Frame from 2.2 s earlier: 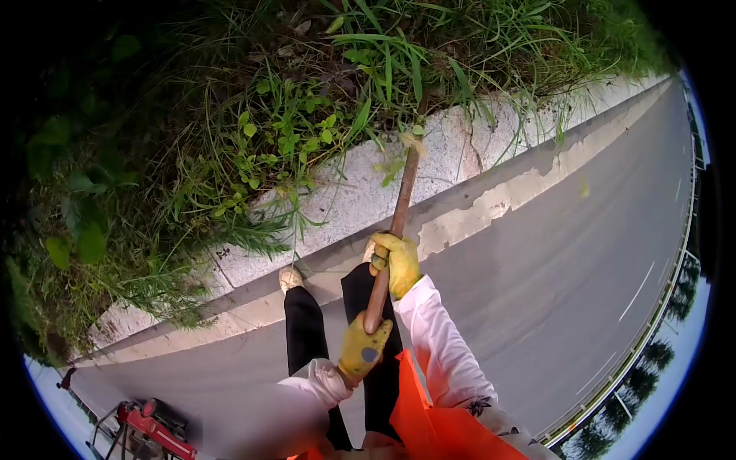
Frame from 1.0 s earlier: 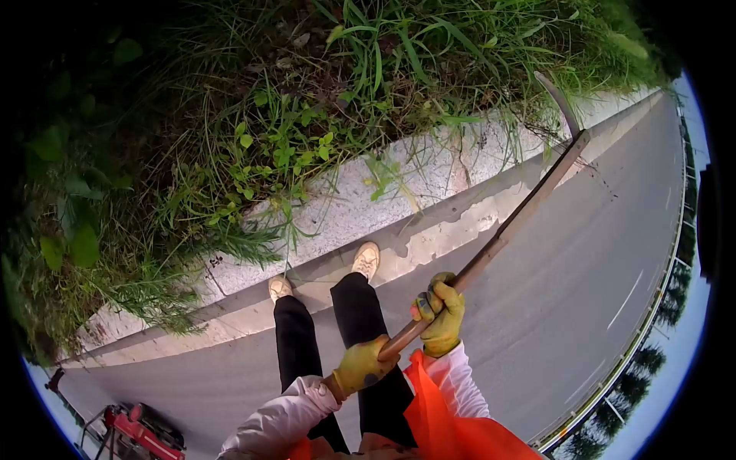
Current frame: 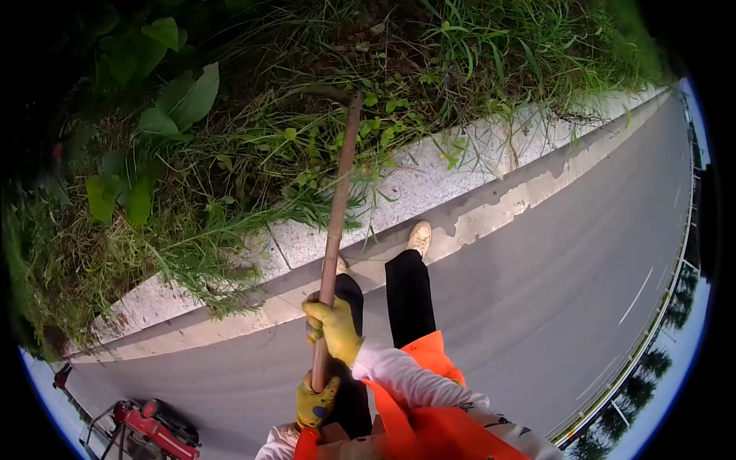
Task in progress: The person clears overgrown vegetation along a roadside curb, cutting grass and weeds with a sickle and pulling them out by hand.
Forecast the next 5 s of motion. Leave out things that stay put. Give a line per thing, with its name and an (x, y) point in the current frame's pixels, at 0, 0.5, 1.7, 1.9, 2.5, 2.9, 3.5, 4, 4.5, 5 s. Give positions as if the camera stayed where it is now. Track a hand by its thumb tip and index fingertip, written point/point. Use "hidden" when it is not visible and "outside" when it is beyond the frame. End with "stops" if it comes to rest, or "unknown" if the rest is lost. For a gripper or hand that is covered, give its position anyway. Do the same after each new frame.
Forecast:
long wooden-handled sickle: (338, 219) (422, 223) (525, 224) (521, 224) (507, 231) (502, 232) (495, 232) (489, 235) stops
green grass tuft with seed head: hidden hidden (385, 168) (379, 175) (423, 172) (394, 91) hidden hidden hidden hidden
left hand: (337, 378)/(328, 380) (331, 361)/(338, 360) (386, 133)/(369, 133) (369, 134)/(357, 142) (407, 133)/(397, 137) (383, 52)/(370, 48) (401, 191)/(398, 173) (330, 173)/(319, 170) (353, 172)/(346, 173) (337, 156)/(332, 147)
right hand: (308, 305)/(310, 307) (363, 301)/(365, 302) (513, 273)/(511, 278) (510, 275)/(508, 280) (495, 282)/(491, 285) (493, 278)/(491, 280) (488, 281)/(482, 283) stops

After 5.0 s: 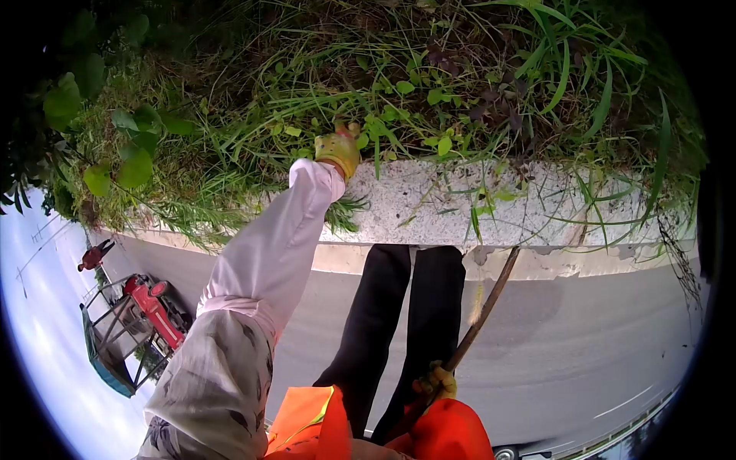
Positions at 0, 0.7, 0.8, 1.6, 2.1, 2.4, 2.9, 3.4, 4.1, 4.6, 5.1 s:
long wooden-handled sickle: (481, 317) (479, 315) (478, 316) (472, 312) (468, 311) (466, 312) (465, 318) (462, 314) (460, 311) (468, 312) (474, 316)
dry grass clump with roots: hidden hidden hidden hidden (329, 126) (324, 120) (184, 174) hidden hidden hidden hidden
left hand: (350, 144)/(353, 128) (358, 159)/(358, 151) (351, 144)/(349, 138) (328, 136)/(324, 130) (332, 133)/(327, 131) (334, 132)/(329, 129) (173, 190)/(162, 158) (344, 177)/(351, 160) (381, 132)/(378, 126) (366, 142)/(364, 134) (275, 138)/(285, 107)
right hand: (440, 369)/(438, 366) (441, 368)/(437, 364) (440, 367)/(438, 363) (436, 363)/(434, 359) (434, 361)/(432, 358) (433, 364)/(429, 360) (436, 362)/(432, 359) (430, 362)/(427, 360) (428, 361)/(426, 357) (434, 363)/(431, 359) (443, 362)/(439, 359)

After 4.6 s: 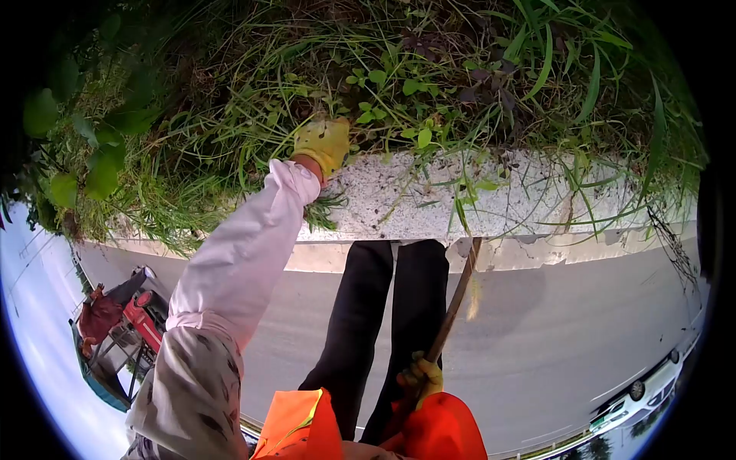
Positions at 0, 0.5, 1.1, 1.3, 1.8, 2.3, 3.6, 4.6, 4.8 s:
long wooden-handled sickle: (454, 306) (461, 310) (471, 305) (472, 304) (470, 304) (512, 327) (549, 305) (621, 335) (618, 274)
green grass tuft with seed head: hidden (467, 202) (422, 182) (435, 176) (404, 163) hidden hidden hidden hidden
left hand: (340, 136)/(338, 128) (241, 136)/(251, 102) (433, 135)/(419, 123) (454, 140)/(432, 133) (373, 78)/(376, 109) (342, 181)/(347, 154) (455, 155)/(444, 142) (321, 254)/(317, 234) (333, 266)/(332, 255)
right hand: (423, 360)/(420, 357) (432, 359)/(428, 356) (440, 360)/(435, 356) (439, 360)/(433, 355) (435, 360)/(430, 355) (460, 372)/(456, 365) (515, 362)/(510, 358) (537, 443)/(535, 443) (560, 380)/(561, 381)

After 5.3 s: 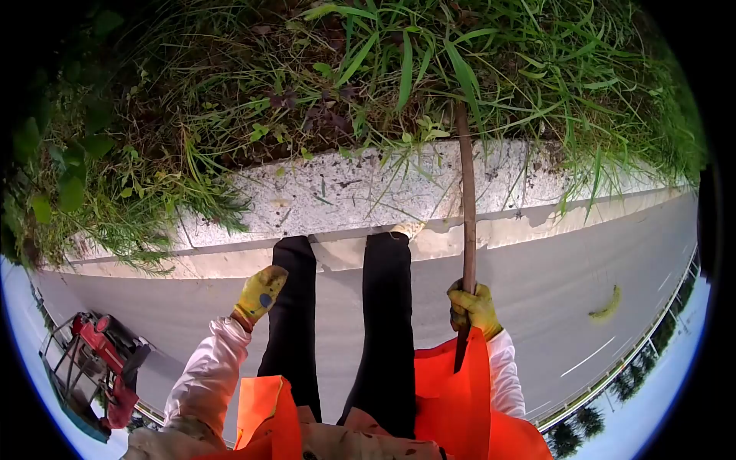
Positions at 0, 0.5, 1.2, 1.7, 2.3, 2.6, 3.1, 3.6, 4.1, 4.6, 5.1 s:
long wooden-handled sickle: (469, 213) (434, 170) (487, 132) (479, 131) (481, 128) (475, 122) (469, 127) (471, 120) (466, 121) (467, 119) (454, 117)
handful of thin weeds: hidden hidden hidden (399, 106) (371, 130) hidden hidden hidden hidden hidden hidden
tangled grass clump with soil: hidden hidden hidden hidden hidden hidden hidden hidden (380, 90) (151, 169) hidden
left hand: (281, 278)/(281, 274) (297, 280)/(299, 276) (439, 218)/(446, 198) (416, 122)/(410, 111) (369, 132)/(359, 132) (339, 148)/(338, 142) (400, 117)/(396, 112) (370, 121)/(364, 113) (390, 105)/(384, 104) (149, 192)/(141, 180) (348, 138)/(355, 124)
right hand: (453, 296)/(455, 298) (429, 268)/(431, 269) (507, 221)/(509, 225) (500, 228)/(503, 231) (502, 227)/(501, 229) (502, 227)/(501, 231) (493, 226)/(490, 224) (501, 219)/(500, 221) (496, 221)/(493, 220) (496, 226)/(491, 227) (482, 233)/(475, 231)

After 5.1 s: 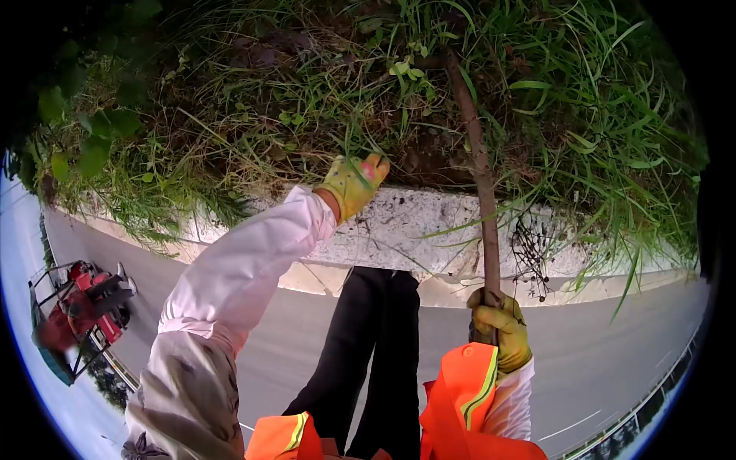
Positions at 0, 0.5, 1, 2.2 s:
long wooden-handled sickle: (483, 178) (485, 193) (488, 191) (483, 183)
left hand: (370, 175)/(380, 162) (385, 145)/(377, 146) (353, 195)/(353, 185) (355, 132)/(363, 134)

